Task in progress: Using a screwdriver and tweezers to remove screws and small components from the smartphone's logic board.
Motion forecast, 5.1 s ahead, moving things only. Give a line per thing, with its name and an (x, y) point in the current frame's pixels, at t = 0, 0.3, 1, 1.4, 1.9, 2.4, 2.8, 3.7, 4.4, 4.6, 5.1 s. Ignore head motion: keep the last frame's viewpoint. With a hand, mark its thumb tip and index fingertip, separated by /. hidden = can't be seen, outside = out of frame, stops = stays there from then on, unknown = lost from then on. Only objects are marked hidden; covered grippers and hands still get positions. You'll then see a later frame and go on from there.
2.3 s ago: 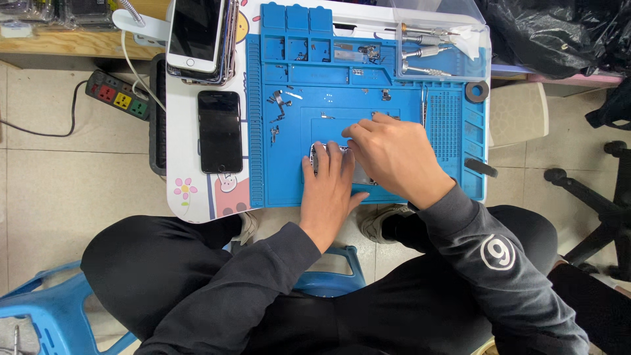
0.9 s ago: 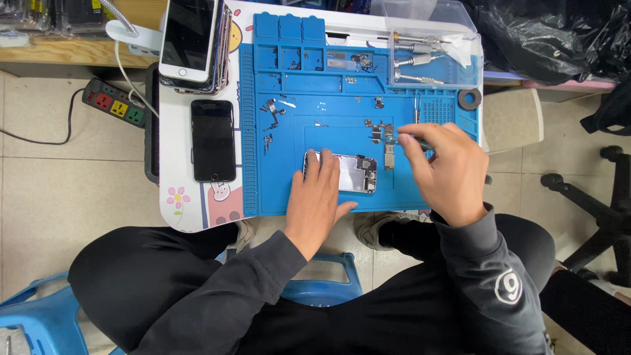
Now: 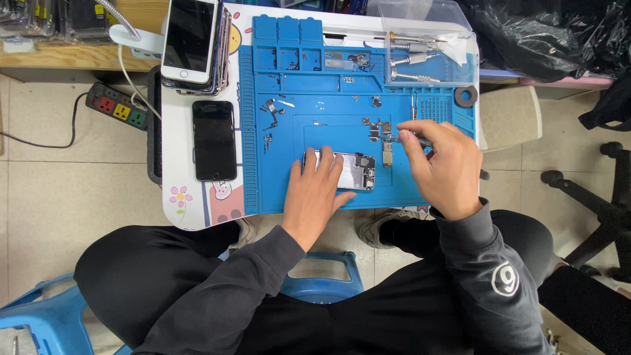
blue precision screwdriver: (416, 141) (423, 126) (471, 117) (472, 122) (462, 124) (456, 124) (463, 124) hidden (462, 132) stops
smartphone logic board: (386, 144) (386, 144) (386, 144) (386, 144) (386, 144) (386, 144) (386, 144) (386, 144) (386, 144) (387, 145) (392, 156)
left hand: (355, 195)/(337, 158) (356, 193)/(333, 159) (345, 191)/(332, 157) (343, 190)/(332, 156) (338, 188)/(334, 155) (337, 167)/(338, 157) (333, 159)/(338, 157) (321, 155)/(329, 150) (321, 156)/(331, 149) (325, 154)/(335, 145) (345, 157)/(354, 143)
right hand: (407, 128)/(399, 129) (421, 123)/(418, 115) (473, 121)/(474, 112) (470, 127)/(476, 116) (456, 132)/(469, 121) (450, 133)/(465, 120) (463, 139)/(470, 123) (413, 144)/(414, 122) (388, 164)/(391, 124) (389, 163)/(392, 123) (408, 148)/(405, 141)

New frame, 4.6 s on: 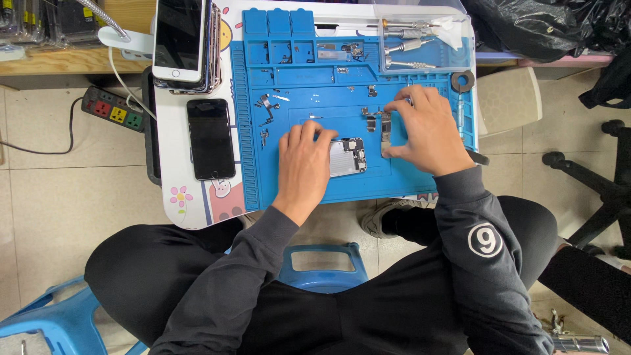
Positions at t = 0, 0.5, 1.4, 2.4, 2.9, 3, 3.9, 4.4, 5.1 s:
smartphone logic board: (385, 134) (391, 145) (346, 121) (333, 124) (334, 127) (333, 126) (340, 134) (371, 158) (398, 130)
small metal shield plate: (371, 123) (371, 123) (372, 121) (374, 120) (381, 112) (372, 119) stops
left hand: (323, 146)/(333, 137) (343, 148)/(351, 134) (355, 148)/(351, 122) (333, 132)/(325, 115) (335, 129)/(333, 122) (333, 127)/(331, 122) (342, 139)/(330, 116) (372, 158)/(375, 126) (355, 176)/(358, 157)
right hand: (388, 152)/(389, 112) (407, 137)/(403, 130) (371, 129)/(377, 119) (373, 120)/(364, 108) (379, 117)/(385, 112) (373, 120)/(377, 121) (375, 127)/(379, 123) (372, 134)/(361, 125) (411, 103)/(404, 102)

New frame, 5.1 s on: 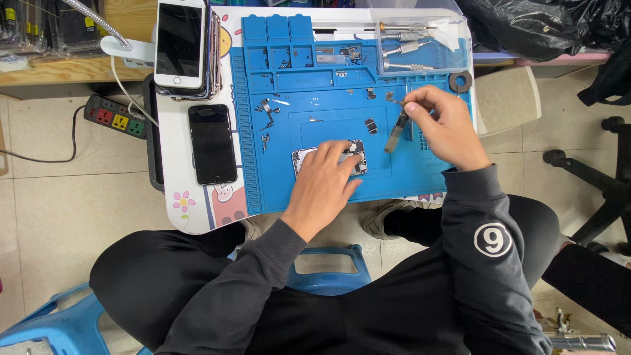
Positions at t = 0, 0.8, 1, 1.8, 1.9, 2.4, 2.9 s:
smartphone logic board: (397, 131) (386, 134) (385, 135) stops
left hand: (355, 178)/(357, 159) (339, 175)/(347, 155) (342, 173)/(347, 152) (332, 176)/(337, 150) (329, 177)/(336, 150) (331, 171)/(338, 145) (329, 171)/(337, 147)
right hand: (409, 104)/(403, 104) (387, 110)/(383, 109) (389, 112)/(384, 109) (385, 114)/(384, 112) (386, 115)/(385, 113) (356, 83)/(353, 82) (351, 81)/(345, 78)

